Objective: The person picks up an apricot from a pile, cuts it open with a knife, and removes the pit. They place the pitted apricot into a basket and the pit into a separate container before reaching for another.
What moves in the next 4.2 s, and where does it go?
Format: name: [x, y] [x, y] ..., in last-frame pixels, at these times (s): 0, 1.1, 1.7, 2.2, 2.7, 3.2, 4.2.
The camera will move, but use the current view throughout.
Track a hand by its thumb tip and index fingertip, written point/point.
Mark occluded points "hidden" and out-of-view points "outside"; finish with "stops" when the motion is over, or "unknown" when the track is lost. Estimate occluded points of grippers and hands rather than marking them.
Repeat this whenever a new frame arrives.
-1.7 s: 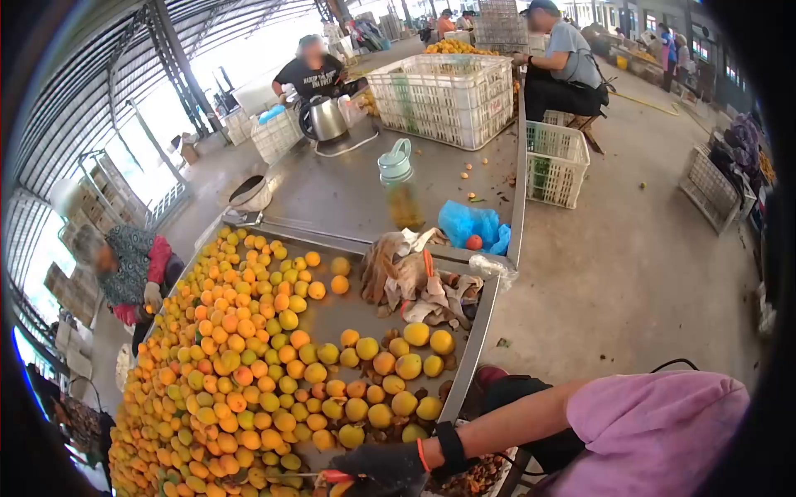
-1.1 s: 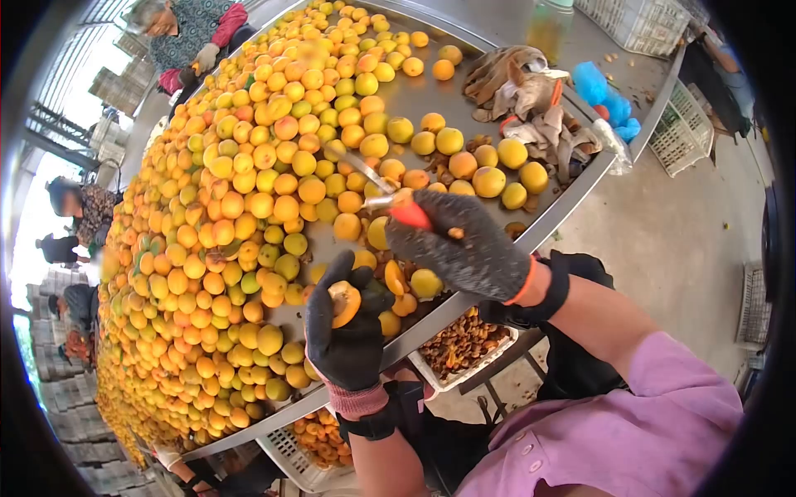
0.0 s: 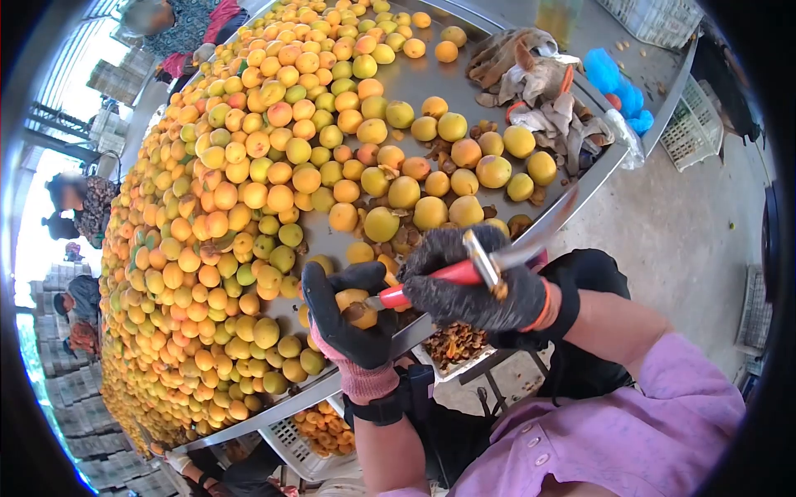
red-handled knife: [479, 267] [439, 300] [445, 244] [449, 245] [449, 200] [427, 193] [428, 241]
orange apricot half with pit: [356, 308] [345, 293] [350, 300] [304, 375] [270, 431] hidden hidden
orange apricot half: [388, 265] [388, 265] [388, 265] [331, 357] [279, 440] hidden hidden
left hand: [380, 285]/[320, 257] [299, 275]/[337, 258] [332, 275]/[349, 261] [400, 285]/[364, 272] [276, 437]/[267, 432] [263, 397]/[245, 400] [204, 483]/[194, 447]
right hand: [417, 299]/[420, 299] [382, 312]/[384, 295] [420, 259]/[417, 242] [423, 248]/[435, 223] [407, 247]/[410, 205] [394, 241]/[411, 228] [410, 263]/[416, 264]

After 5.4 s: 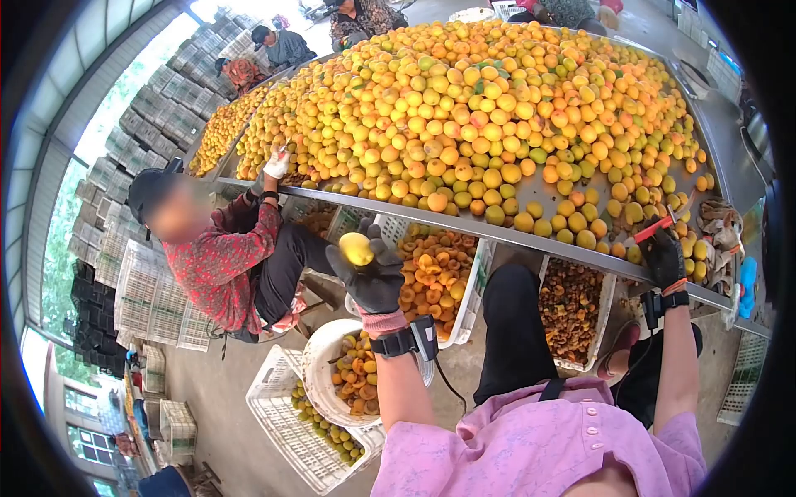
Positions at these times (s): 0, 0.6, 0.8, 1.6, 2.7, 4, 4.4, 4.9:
red-handled knife: [665, 221] [664, 224] [663, 226] [638, 288] [661, 325] [651, 346] [664, 333] [663, 328]
yellow-green apricot: [357, 248] [361, 247] [384, 239] [617, 288] [670, 316] [672, 329] [678, 312] [669, 305]
left hand: [330, 252]/[363, 230] [337, 246]/[366, 229] [363, 234]/[393, 219] [622, 276]/[630, 251] [674, 269]/[673, 295] [673, 278]/[679, 305] [684, 294]/[678, 285] [666, 323]/[674, 268]
right hand: [654, 235]/[651, 225] [660, 232]/[656, 228] [653, 235]/[651, 234] [639, 313]/[641, 298] [655, 351]/[662, 342] [641, 371]/[649, 357] [655, 357]/[661, 340] [653, 354]/[657, 335]

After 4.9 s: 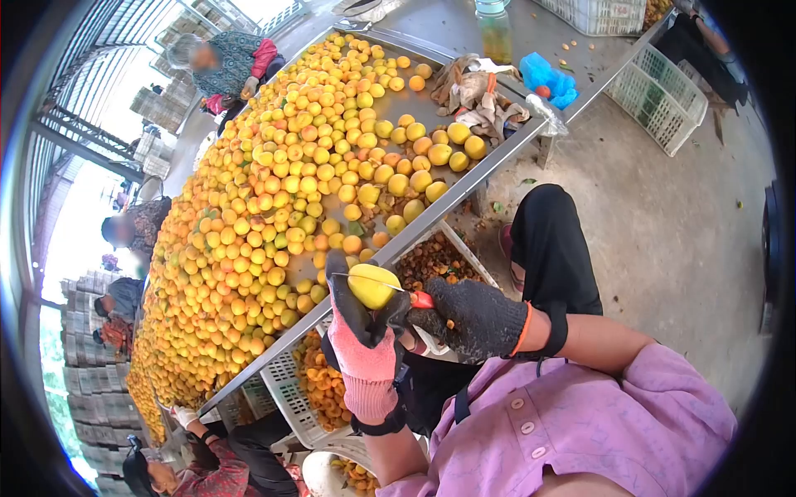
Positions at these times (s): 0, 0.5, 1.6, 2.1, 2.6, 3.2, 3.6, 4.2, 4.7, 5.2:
red-handled knife: [408, 294] [408, 284] [341, 227] [342, 226] [334, 240] [327, 209] [332, 199] [341, 182] [378, 134] [393, 148]
yellow-green apricot: [372, 286] [375, 278] [324, 227] [332, 225] [285, 239] hidden hidden [348, 221] [345, 219] [342, 209]
left hand: [390, 300]/[337, 260] [376, 297]/[356, 273] [329, 226]/[316, 219] [328, 223]/[326, 218] [272, 228]/[293, 227] [334, 205]/[337, 191] unknown
right hand: [420, 328]/[412, 304] [433, 319]/[434, 296] [367, 241]/[370, 227] [360, 245]/[360, 247] [350, 247]/[357, 249] [332, 228]/[331, 209] unknown

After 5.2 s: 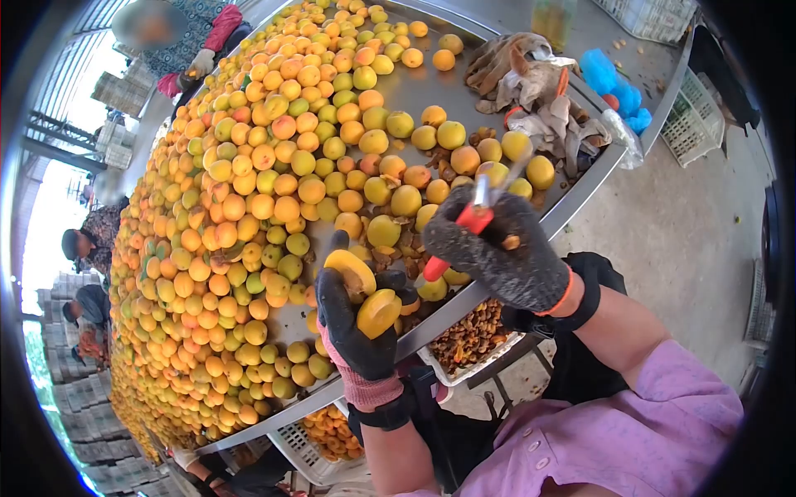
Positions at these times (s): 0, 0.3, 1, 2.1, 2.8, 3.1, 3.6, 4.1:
red-handled knife: [480, 207] [416, 231] [426, 238] [487, 308] [444, 231] [413, 281] [459, 228] [453, 240]
yellow-green apricot: [366, 296] [382, 294] [344, 328] [354, 309] [367, 323] [363, 316] [368, 311] [376, 315]
left hand: [384, 287]/[349, 257] [396, 288]/[372, 263] [355, 321]/[336, 293] [365, 296]/[354, 288] [384, 319]/[356, 277] [380, 308]/[350, 280] [353, 288]/[375, 263] [360, 289]/[380, 268]
right hand: [437, 239]/[437, 230] [411, 273]/[411, 252] [386, 288]/[381, 259] [418, 317]/[404, 284] [393, 274]/[390, 263] [368, 310]/[378, 299] [400, 260]/[403, 254] [395, 276]/[404, 271]

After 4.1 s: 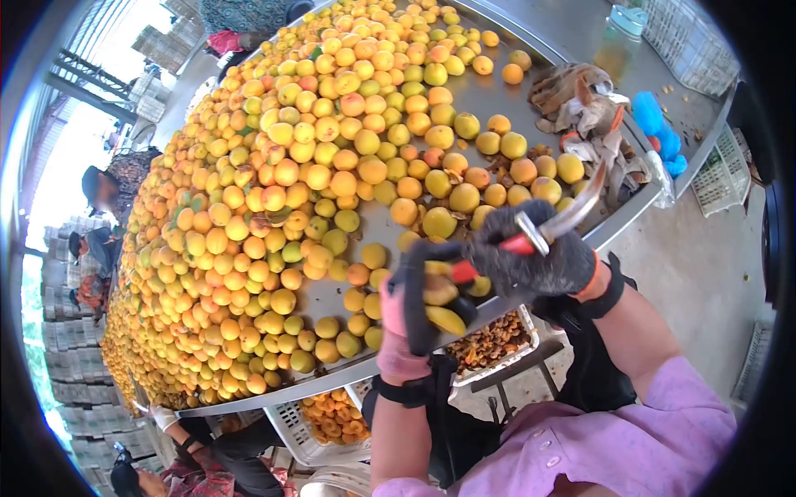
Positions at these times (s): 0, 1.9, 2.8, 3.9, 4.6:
red-handled knife: [529, 239] [507, 250] [521, 203] [481, 267] [502, 449]
yellow-green apricot: [439, 298] [397, 291] hidden hidden hidden
yellow-orange apricot: hidden hidden hidden [393, 382] [483, 454]
left hand: [431, 271]/[449, 254] [387, 273]/[376, 250] [304, 437]/[284, 428] [412, 400]/[375, 352] [470, 451]/[484, 419]
right hand: [473, 262]/[478, 259] [473, 273]/[471, 243] [502, 238]/[504, 221] [498, 303]/[497, 271] [512, 474]/[522, 450]

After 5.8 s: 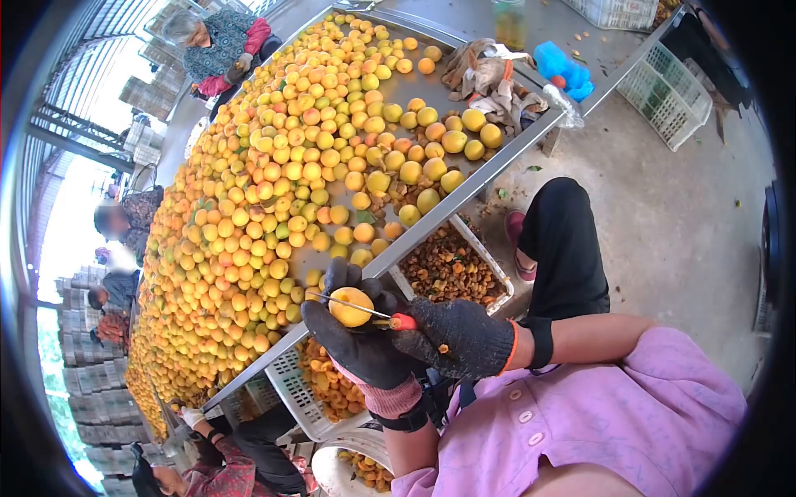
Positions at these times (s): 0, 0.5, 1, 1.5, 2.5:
red-handled knife: [388, 318] [417, 305] [443, 284] [442, 276] [449, 263]
yellow-orange apricot: [351, 307] [397, 290] [418, 270] [425, 256] [420, 268]
left hand: [297, 310]/[336, 266] [348, 294]/[386, 246] [397, 286]/[423, 245] [409, 276]/[407, 225] [412, 268]/[406, 239]
right hand: [399, 348]/[407, 326] [438, 345]/[434, 308] [452, 304]/[441, 288] [459, 306]/[458, 273] [474, 310]/[472, 299]

